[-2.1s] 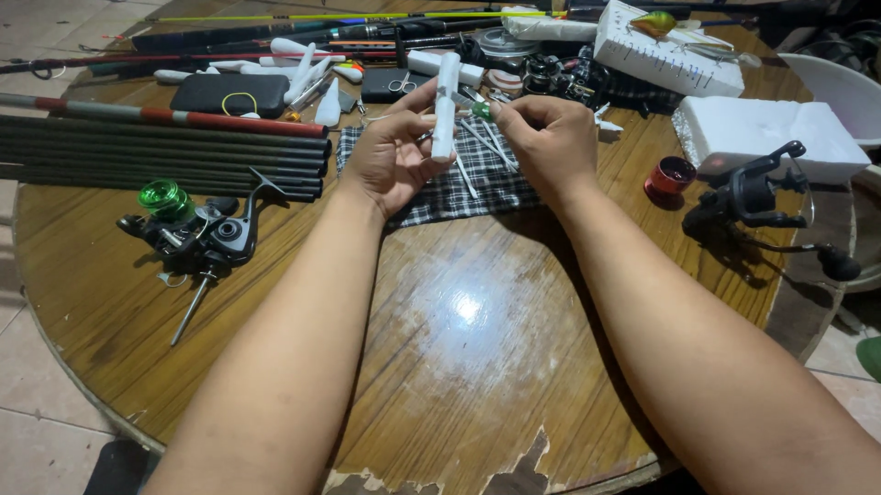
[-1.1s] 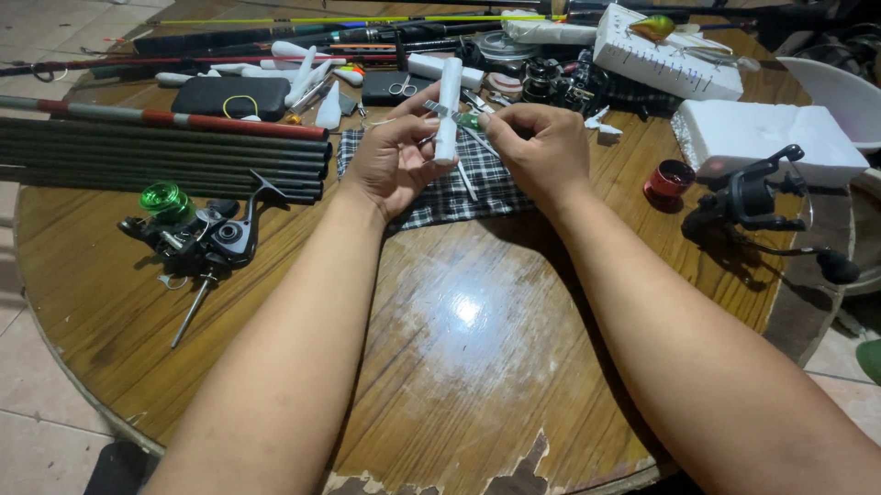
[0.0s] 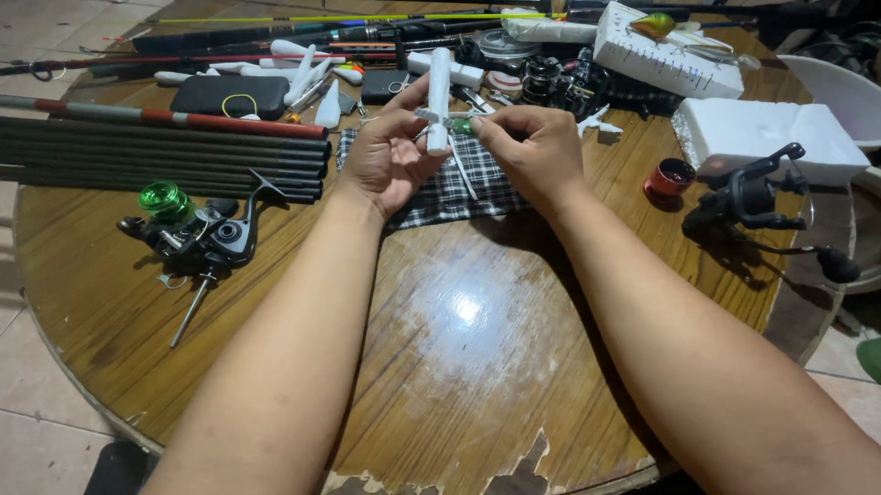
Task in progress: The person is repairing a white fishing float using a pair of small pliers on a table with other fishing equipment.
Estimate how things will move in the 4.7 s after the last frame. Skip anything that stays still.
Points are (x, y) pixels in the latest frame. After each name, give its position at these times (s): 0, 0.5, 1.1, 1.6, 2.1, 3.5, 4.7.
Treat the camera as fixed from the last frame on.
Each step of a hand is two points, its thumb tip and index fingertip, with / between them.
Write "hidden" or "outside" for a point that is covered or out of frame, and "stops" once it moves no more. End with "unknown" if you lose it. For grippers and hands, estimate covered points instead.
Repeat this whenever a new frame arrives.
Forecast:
white foam float: (438, 102) (436, 99) (438, 103) (435, 103) (429, 99) (444, 104) (451, 114)
green utility knife: (461, 125) (458, 127) (460, 132) (458, 136) (456, 137) (477, 112) (512, 92)
left hand: (426, 117)/(436, 77) (427, 111)/(435, 75) (426, 117)/(434, 79) (423, 114)/(430, 78) (420, 112)/(423, 75) (433, 116)/(443, 85) (441, 123)/(456, 98)
right hand: (476, 121)/(475, 130) (471, 124)/(469, 130) (473, 125)/(472, 135) (469, 131)/(471, 139) (468, 133)/(471, 145) (490, 108)/(491, 124) (527, 88)/(521, 112)

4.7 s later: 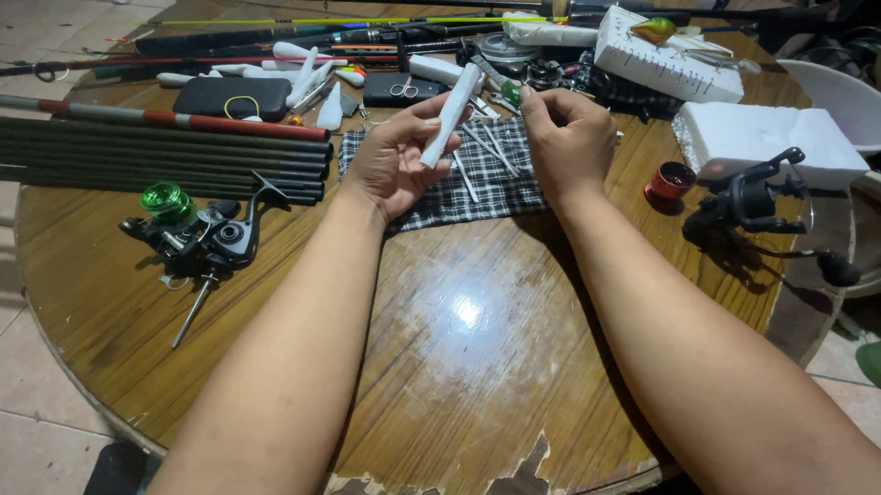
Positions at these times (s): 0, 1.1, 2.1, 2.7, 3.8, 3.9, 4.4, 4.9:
green utility knife: (511, 92) (511, 86) (501, 89) (501, 95) (491, 99) (486, 100) (499, 93) (492, 100)
right hand: (526, 88)/(520, 112) (526, 83)/(520, 104) (516, 84)/(512, 101) (515, 91)/(512, 105) (505, 94)/(503, 106) (500, 97)/(499, 110) (513, 89)/(512, 102) (507, 98)/(504, 107)

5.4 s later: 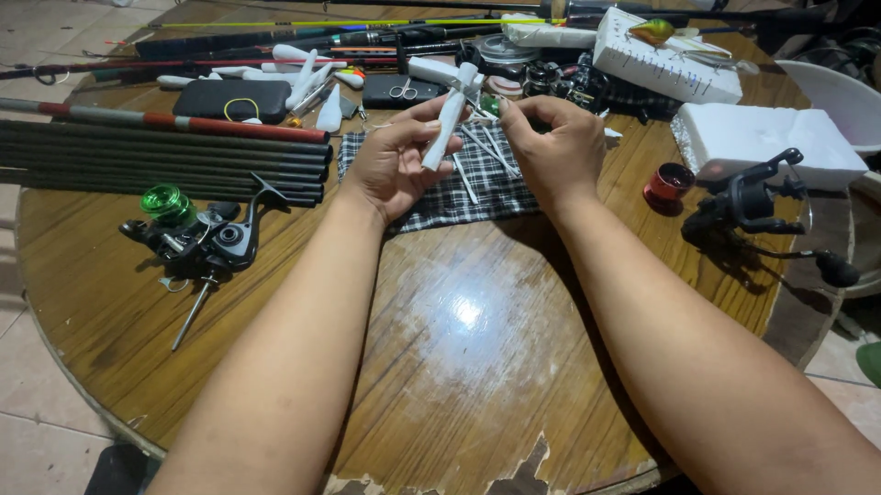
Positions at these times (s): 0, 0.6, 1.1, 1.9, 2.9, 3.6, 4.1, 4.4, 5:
white foam float: (450, 117) (447, 112) (445, 106) (455, 115) (446, 110) (464, 113) (469, 101) (460, 95) (456, 96)
left hand: (439, 127)/(455, 103) (439, 121)/(452, 98) (436, 117)/(443, 95) (445, 126)/(452, 101) (438, 121)/(445, 98) (453, 136)/(461, 104) (455, 140)/(465, 106) (449, 133)/(456, 101) (445, 132)/(446, 105)

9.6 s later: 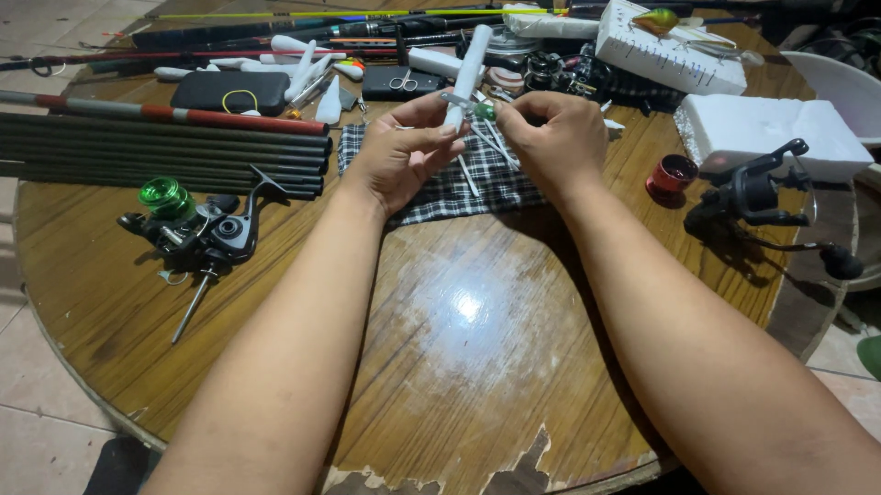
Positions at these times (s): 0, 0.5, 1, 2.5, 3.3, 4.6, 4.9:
white foam float: (468, 78) (461, 76) (466, 79) (460, 74) (454, 80) (454, 90) (455, 90)
green utility knife: (485, 110) (486, 111) (476, 116) (471, 118) stops
left hand: (454, 133)/(457, 97) (451, 130)/(454, 94) (454, 132)/(456, 97) (449, 126)/(444, 81) (453, 129)/(449, 86) stops
right hand: (498, 102)/(501, 116) (498, 102)/(501, 117) (490, 108)/(490, 121) (485, 111)/(488, 128) stops

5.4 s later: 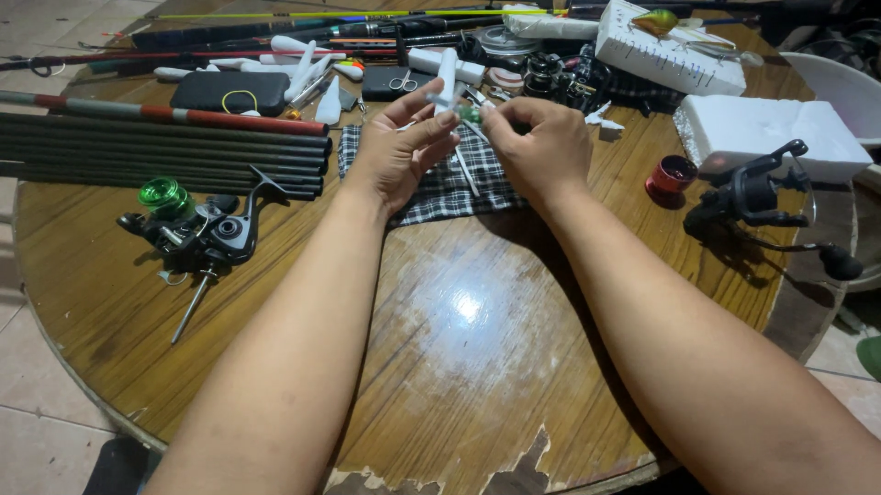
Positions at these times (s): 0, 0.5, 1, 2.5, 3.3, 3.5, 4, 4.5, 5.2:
white foam float: (446, 84) (440, 78) (445, 83) (426, 74) (428, 76) (436, 78) (441, 83) (443, 81) (449, 82)
green utility knife: (471, 114) (490, 90) (493, 109) (478, 122) (485, 121) (483, 124) (488, 123) (491, 118) (490, 111)
left hand: (452, 119)/(445, 83) (431, 105)/(430, 86) (444, 117)/(441, 89) (422, 108)/(420, 79) (423, 108)/(423, 81) (426, 111)/(430, 83) (430, 118)/(434, 86) (432, 113)/(436, 84) (440, 112)/(441, 80)
right hand: (485, 105)/(488, 128) (504, 92)/(503, 112) (494, 115)/(492, 91) (463, 129)/(476, 111) (469, 128)/(481, 110) (464, 131)/(475, 109) (471, 130)/(482, 111) (474, 123)/(486, 105) (476, 116)/(487, 95)

